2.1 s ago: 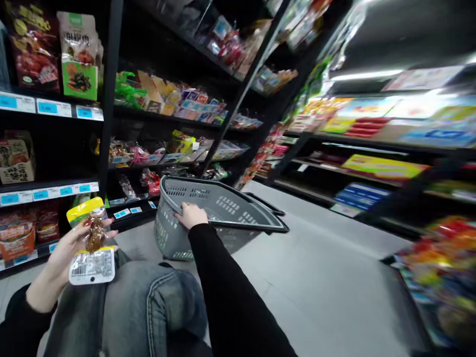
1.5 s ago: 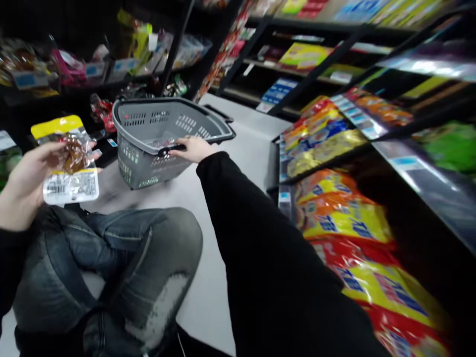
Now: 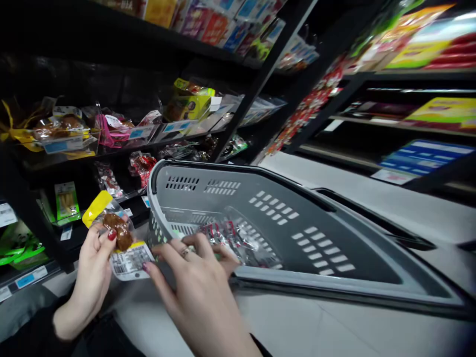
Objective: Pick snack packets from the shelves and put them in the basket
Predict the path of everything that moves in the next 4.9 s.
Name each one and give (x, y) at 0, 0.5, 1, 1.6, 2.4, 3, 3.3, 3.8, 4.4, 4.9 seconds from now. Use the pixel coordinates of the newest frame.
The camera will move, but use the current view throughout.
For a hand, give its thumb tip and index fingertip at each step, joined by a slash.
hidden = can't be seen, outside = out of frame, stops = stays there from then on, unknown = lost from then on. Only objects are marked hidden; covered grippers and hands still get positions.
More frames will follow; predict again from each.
yellow-edged clear meat snack packet: (118, 236) (123, 266) (149, 346) (144, 285) (193, 277) (194, 292) (188, 282) (193, 263) (185, 279) (173, 270)
yellow-edged clear meat snack packet: hidden hidden hidden hidden (50, 120) (58, 83) (86, 246) (109, 271) (96, 281) (114, 277)
left hand: (115, 230)/(114, 218) (127, 268)/(116, 230) unknown
right hand: (146, 259)/(150, 260) (169, 247)/(165, 261) (172, 280)/(165, 297) (202, 282)/(192, 260) (198, 233)/(191, 225) (203, 237)/(193, 230) (194, 233)/(188, 229) (199, 227)/(197, 227) (189, 236)/(190, 239) (179, 236)/(178, 235)

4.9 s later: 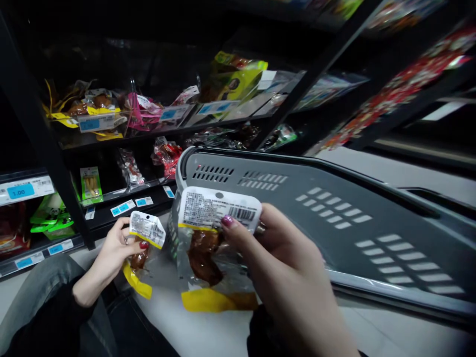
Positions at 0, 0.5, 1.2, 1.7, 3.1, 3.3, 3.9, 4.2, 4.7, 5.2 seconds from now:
yellow-edged clear meat snack packet: (214, 250) (227, 247) (217, 252) (214, 250) (118, 230) (119, 232) (116, 263) (121, 238) stops
yellow-edged clear meat snack packet: (141, 254) (128, 242) (136, 249) (138, 251) hidden hidden hidden hidden hidden hidden
yellow-edged clear meat snack packet: hidden hidden hidden hidden (103, 103) (110, 95) (121, 251) (145, 229) (151, 220) (153, 218)
left hand: (150, 244)/(140, 222) (134, 230)/(131, 220) (139, 235)/(140, 228) (142, 238)/(144, 232) (125, 237)/(125, 210) (124, 235)/(125, 210) (128, 226)/(124, 211) (135, 230)/(128, 209) stops
right hand: (225, 215)/(221, 215) (230, 211)/(229, 211) (219, 215)/(219, 218) (218, 216)/(218, 218) (88, 97)/(93, 95) (103, 84)/(102, 85) (131, 267)/(127, 230) (143, 233)/(149, 227) (150, 223)/(156, 219) (154, 224)/(158, 218)

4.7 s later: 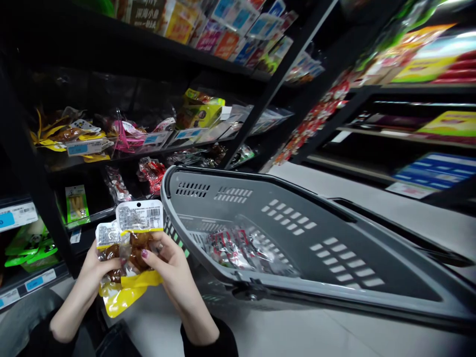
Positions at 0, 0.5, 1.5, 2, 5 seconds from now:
yellow-edged clear meat snack packet: (112, 266) (112, 267) (103, 258) hidden hidden
yellow-edged clear meat snack packet: (141, 245) (143, 243) (129, 252) (115, 263) (167, 248)
left hand: (125, 257)/(116, 233) (124, 259)/(113, 231) (116, 245)/(108, 231) (118, 252)/(107, 231) (87, 269)/(100, 254)
right hand: (140, 249)/(146, 244) (144, 249)/(148, 242) (133, 251)/(136, 249) (121, 260)/(121, 258) (167, 247)/(160, 239)

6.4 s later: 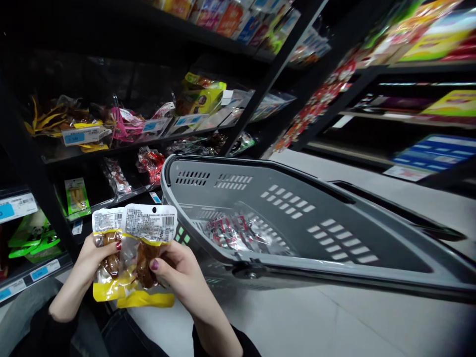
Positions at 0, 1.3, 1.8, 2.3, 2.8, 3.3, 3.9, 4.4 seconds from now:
yellow-edged clear meat snack packet: (147, 255) (123, 259) (114, 257) (114, 246) (114, 253) (122, 254) hidden hidden
yellow-edged clear meat snack packet: hidden hidden hidden (70, 121) (100, 74) (176, 292) (118, 246) (130, 240)
left hand: (123, 242)/(121, 234) (96, 228)/(122, 230) (120, 242)/(120, 232) (117, 235)/(115, 230) (113, 234)/(115, 228) (124, 241)/(125, 235) (121, 238)/(117, 230) (125, 242)/(118, 228)
right hand: (149, 259)/(145, 257) (125, 253)/(125, 255) (132, 233)/(133, 232) (63, 117)/(57, 115) (117, 64)/(117, 62) (191, 256)/(199, 264) (131, 261)/(135, 250) (131, 250)/(138, 256)

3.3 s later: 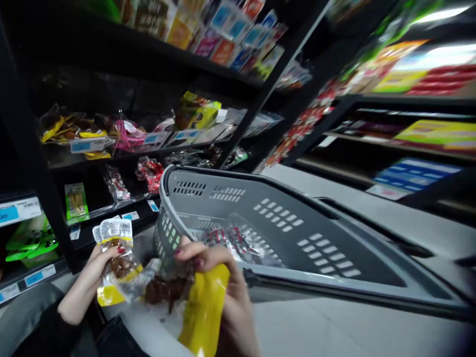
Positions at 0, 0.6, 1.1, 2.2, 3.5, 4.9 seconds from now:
yellow-edged clear meat snack packet: (175, 296) (117, 252) (130, 245) (134, 250) (134, 249) (123, 256)
left hand: (122, 247)/(123, 241) (119, 244)/(115, 236) (123, 249)/(116, 234) (124, 249)/(117, 230) (124, 253)/(116, 234) (110, 235)/(120, 239)
right hand: (189, 262)/(196, 269) (129, 267)/(134, 256) (130, 256)/(136, 262) (139, 252)/(146, 264) (139, 250)/(146, 261) (131, 253)/(135, 259)

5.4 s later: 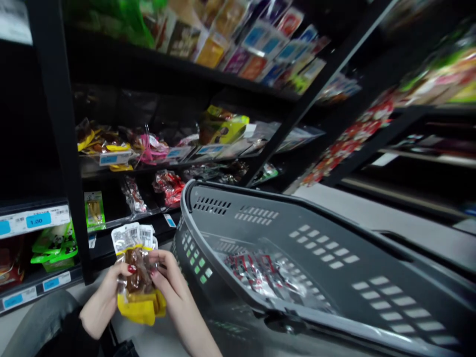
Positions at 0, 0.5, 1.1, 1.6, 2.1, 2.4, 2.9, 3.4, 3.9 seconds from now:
yellow-edged clear meat snack packet: (135, 273) (121, 260) (130, 261) (129, 262) hidden hidden hidden hidden hidden
yellow-edged clear meat snack packet: hidden (112, 135) (121, 121) (240, 258) (143, 282) (157, 255) (157, 255) (163, 257) (159, 255)
left hand: (132, 269)/(133, 264) (119, 249)/(126, 243) (124, 262)/(126, 251) (126, 259)/(130, 250) unknown
right hand: (152, 269)/(146, 258) (108, 136)/(113, 134) (128, 118)/(128, 115) (212, 222)/(207, 246) (165, 272)/(174, 285) (176, 260)/(183, 270) (175, 258)/(183, 269) (172, 267)/(180, 262) (169, 262)/(169, 256)

